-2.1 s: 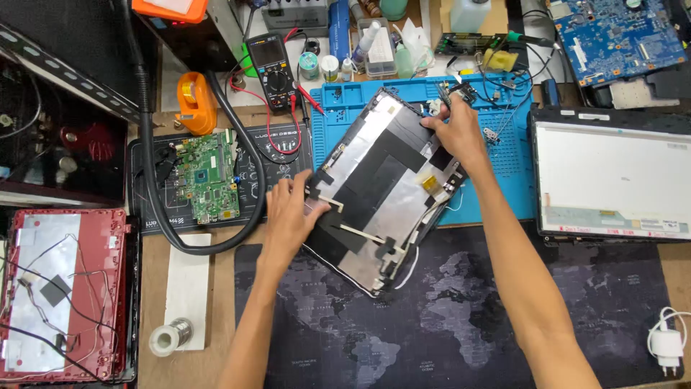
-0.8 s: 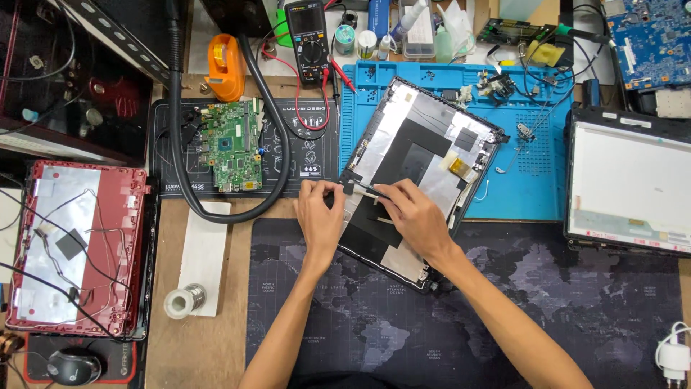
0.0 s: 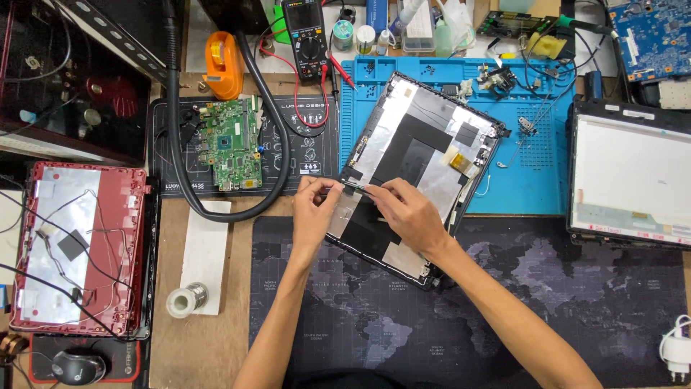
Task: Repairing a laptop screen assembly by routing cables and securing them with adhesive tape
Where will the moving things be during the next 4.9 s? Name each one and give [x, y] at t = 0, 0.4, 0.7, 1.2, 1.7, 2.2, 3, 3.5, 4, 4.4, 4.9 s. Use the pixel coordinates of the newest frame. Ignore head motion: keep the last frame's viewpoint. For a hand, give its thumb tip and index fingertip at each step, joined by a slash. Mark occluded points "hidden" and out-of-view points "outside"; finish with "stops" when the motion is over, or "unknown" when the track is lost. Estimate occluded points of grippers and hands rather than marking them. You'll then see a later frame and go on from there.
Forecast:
thin metal tweezers: [365, 190] [368, 184] [368, 182] [371, 180] [373, 180] stops
left hand: [339, 189]/[341, 188] [343, 183]/[338, 184] [346, 181]/[343, 171] [347, 182]/[348, 170] stops

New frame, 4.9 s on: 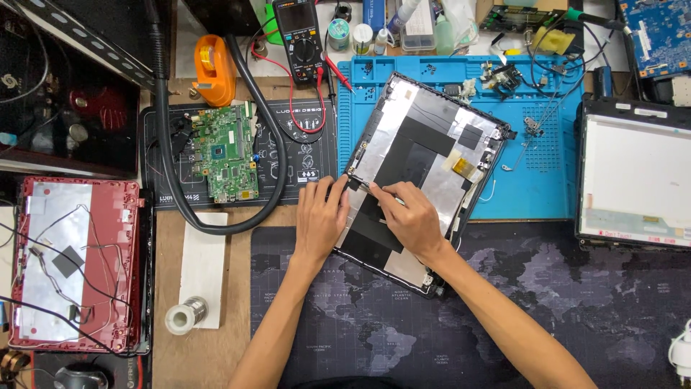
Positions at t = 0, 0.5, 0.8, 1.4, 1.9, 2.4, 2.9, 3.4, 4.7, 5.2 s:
left hand: [345, 192]/[347, 177] [346, 192]/[348, 177] [345, 192]/[348, 177] [345, 192]/[349, 177] [345, 191]/[348, 177] [345, 192]/[348, 178] [345, 191]/[348, 178] [344, 193]/[348, 177] [341, 172]/[345, 164] [343, 174]/[345, 163]

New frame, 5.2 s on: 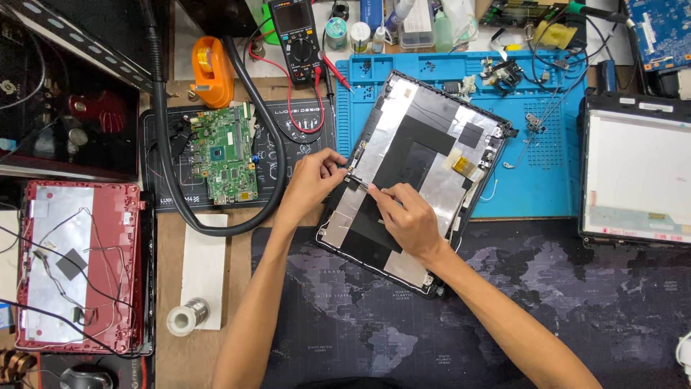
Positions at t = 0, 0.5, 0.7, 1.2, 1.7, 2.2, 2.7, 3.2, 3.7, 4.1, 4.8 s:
thin metal tweezers: [376, 191] [375, 191] [375, 191] [375, 191] [376, 191] [376, 191] [376, 190] [376, 191] [376, 190] [376, 190] [457, 188]
left hand: [343, 173]/[345, 163] [343, 175]/[345, 162] [344, 175]/[345, 162] [344, 175]/[347, 164] [344, 174]/[347, 163] [344, 174]/[347, 162] [345, 174]/[348, 163] [346, 176]/[350, 171] [341, 177]/[344, 179] [342, 176]/[342, 182] [339, 171]/[342, 156]
right hand: [379, 193]/[373, 193] [380, 192]/[373, 191] [380, 193]/[372, 192] [379, 193]/[373, 193] [379, 193]/[374, 193] [380, 193]/[373, 192] [381, 193]/[373, 191] [380, 194]/[373, 193] [381, 193]/[374, 192] [382, 193]/[375, 193] [460, 194]/[451, 197]

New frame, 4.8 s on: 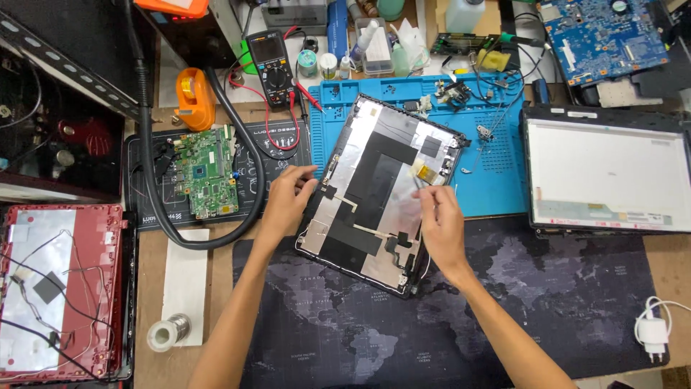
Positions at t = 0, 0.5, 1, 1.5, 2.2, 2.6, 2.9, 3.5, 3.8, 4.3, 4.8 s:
black laptop screen back cover with foil lining: [380, 192] [378, 195] [376, 186] [371, 189] [369, 189] [363, 187] [363, 187] [363, 187] [363, 187] [363, 187] [369, 188]
thin metal tweezers: [420, 189] [447, 234] [417, 249] [396, 256] [375, 238] [377, 173] [350, 33] outside hidden hidden hidden
left hand: [314, 182]/[317, 169] [333, 164]/[330, 154] [358, 120]/[345, 137] [367, 117]/[355, 136] [292, 163]/[300, 155] [299, 161]/[304, 146] [296, 162]/[300, 148] [297, 161]/[301, 149] [297, 162]/[301, 149] [293, 165]/[296, 152] [295, 188]/[301, 177]
right hand: [423, 193]/[415, 198] [453, 211]/[437, 221] [423, 250]/[411, 257] [401, 255]/[391, 267] [376, 234]/[368, 211] [373, 164]/[375, 149] [350, 23]/[360, 21] outside outside [386, 124]/[390, 107] [437, 188]/[451, 174]

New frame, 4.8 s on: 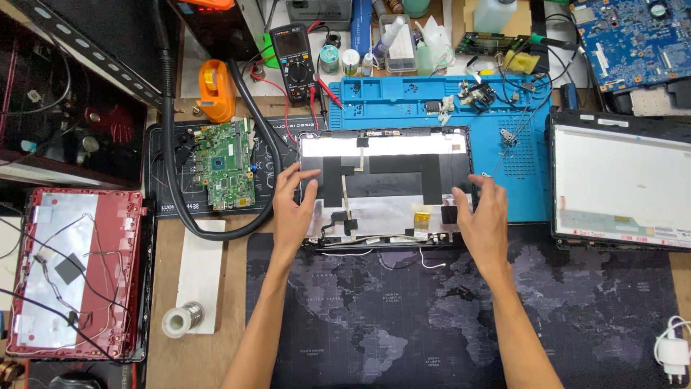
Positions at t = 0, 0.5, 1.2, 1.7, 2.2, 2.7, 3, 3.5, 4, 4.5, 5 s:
black laptop screen back cover with foil lining: [387, 187] [384, 217] stops
left hand: [313, 184]/[319, 172] [325, 204]/[326, 193] [369, 210]/[368, 192] [371, 212]/[367, 190] [361, 207]/[367, 193] [336, 207]/[326, 214] [347, 218]/[333, 221] [340, 219]/[335, 224] [349, 221]/[341, 217] stops
right hand: [457, 190]/[472, 178] [450, 207]/[462, 193] [386, 178]/[362, 167] [382, 182]/[361, 172] [382, 180]/[360, 174] [370, 201]/[365, 191] [366, 207]/[363, 202] [365, 209]/[359, 202] [362, 211]/[357, 204] [353, 214]/[349, 202] [348, 217]/[338, 203]

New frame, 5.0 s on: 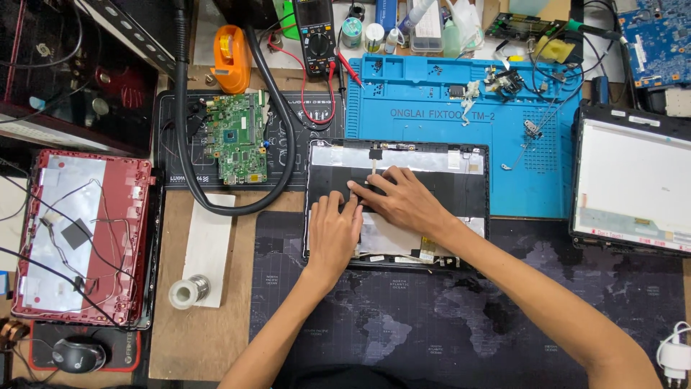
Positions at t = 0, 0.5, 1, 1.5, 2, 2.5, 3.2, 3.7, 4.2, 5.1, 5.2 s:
black laptop screen back cover with foil lining: [397, 203] [397, 203] [400, 203] [404, 185] [401, 214] stops
left hand: [359, 206]/[354, 200] [339, 209]/[337, 198] [325, 200]/[306, 172] [346, 122]/[351, 94] [415, 134]/[428, 126] [355, 148]/[347, 160] [356, 161]/[350, 164] stops
right hand: [364, 200]/[353, 185] [384, 192]/[378, 181] [419, 162]/[436, 140] [457, 171]/[477, 162] [454, 238]/[471, 248] [419, 183]/[419, 169] [407, 187]/[406, 170] [400, 186]/[400, 169] [387, 187]/[386, 169] [370, 180]/[368, 158] [370, 182]/[369, 159]

